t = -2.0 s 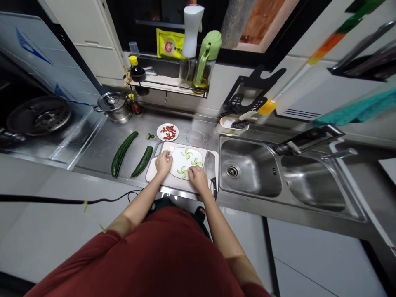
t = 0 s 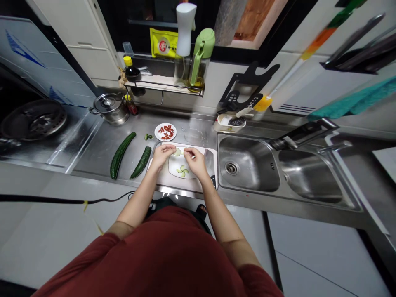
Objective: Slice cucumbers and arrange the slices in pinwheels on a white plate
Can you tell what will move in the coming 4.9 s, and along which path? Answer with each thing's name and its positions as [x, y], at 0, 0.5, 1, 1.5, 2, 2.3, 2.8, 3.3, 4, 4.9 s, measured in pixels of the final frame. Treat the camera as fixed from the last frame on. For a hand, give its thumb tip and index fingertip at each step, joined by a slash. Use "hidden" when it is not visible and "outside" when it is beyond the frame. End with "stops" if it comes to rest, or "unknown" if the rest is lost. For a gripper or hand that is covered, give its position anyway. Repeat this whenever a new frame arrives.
right hand: [186, 152]/[184, 151] [182, 150]/[181, 152] [181, 155]/[178, 156] [180, 156]/[178, 157] [178, 157]/[177, 158] [177, 157]/[176, 158] [177, 158]/[176, 160] stops

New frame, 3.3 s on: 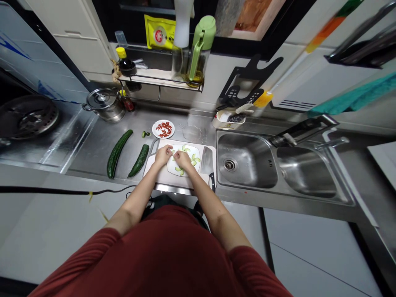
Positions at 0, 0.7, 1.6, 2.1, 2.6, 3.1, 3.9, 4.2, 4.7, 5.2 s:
thin cucumber slice: hidden hidden hidden hidden hidden hidden [163, 150] [164, 149] [172, 148] [176, 151]
left hand: [170, 153]/[173, 149] [172, 154]/[173, 151] [172, 154]/[173, 151] [171, 154]/[173, 150] [172, 155]/[173, 151] [164, 150]/[165, 147] [162, 152]/[161, 149] [161, 151]/[162, 148] [170, 148]/[169, 145] [176, 151]/[174, 147]
right hand: [176, 155]/[174, 157] [176, 156]/[175, 155] [174, 158]/[174, 157] [175, 158]/[174, 155] [175, 158]/[174, 158] [177, 158]/[176, 158] [185, 163]/[183, 162] [186, 163]/[184, 162] [187, 154]/[185, 153] [178, 148]/[177, 149]

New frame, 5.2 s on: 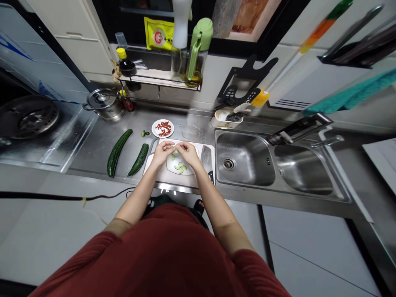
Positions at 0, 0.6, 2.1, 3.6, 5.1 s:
left hand: [175, 149]/[173, 145] [175, 147]/[174, 146] [171, 155]/[171, 152] [170, 155]/[171, 154] [171, 156]/[173, 155]
right hand: [177, 146]/[176, 147] [180, 146]/[179, 148] [175, 152]/[175, 154] stops

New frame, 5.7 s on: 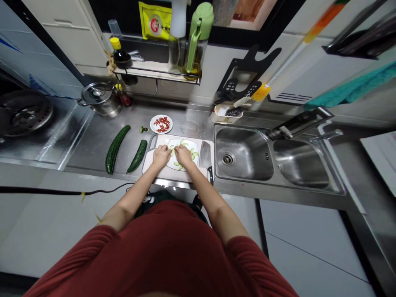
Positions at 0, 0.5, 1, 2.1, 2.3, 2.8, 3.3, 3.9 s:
left hand: [170, 154]/[171, 153] [170, 154]/[172, 154] [170, 154]/[172, 153] [164, 150]/[167, 146] [163, 151]/[167, 147] [164, 143]/[165, 139] [152, 127]/[154, 124] [156, 121]/[158, 120]
right hand: [176, 151]/[175, 151] [177, 151]/[176, 150] [178, 151]/[177, 151] [195, 156]/[192, 154] [198, 157]/[195, 155] [196, 161]/[194, 159] stops

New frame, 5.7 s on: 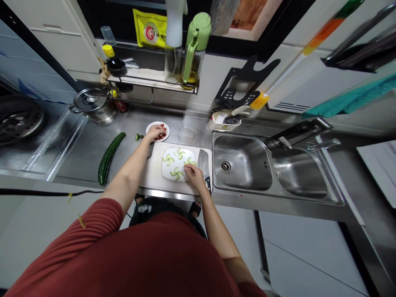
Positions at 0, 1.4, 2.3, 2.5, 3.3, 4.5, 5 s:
small red chili piece: [163, 132] [183, 159] [177, 153] stops
left hand: [165, 133]/[164, 133] [183, 162]/[182, 160] [175, 153]/[176, 151] stops
right hand: [186, 168]/[184, 168] [186, 162]/[184, 161] [183, 154]/[182, 154] stops

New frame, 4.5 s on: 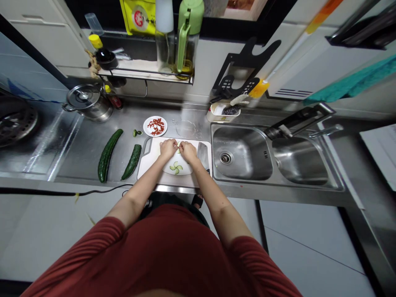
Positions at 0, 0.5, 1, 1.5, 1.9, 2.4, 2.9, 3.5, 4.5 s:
left hand: [176, 147]/[177, 146] [175, 146]/[176, 145] [175, 146]/[176, 145] [175, 145]/[176, 145] [172, 143]/[172, 143] [162, 137]/[162, 136] [150, 133]/[151, 131] stops
right hand: [181, 147]/[180, 146] [181, 146]/[180, 145] [180, 147]/[179, 146] [182, 147]/[181, 146] [189, 142]/[196, 134] [193, 143]/[195, 136] [195, 144]/[196, 138] stops

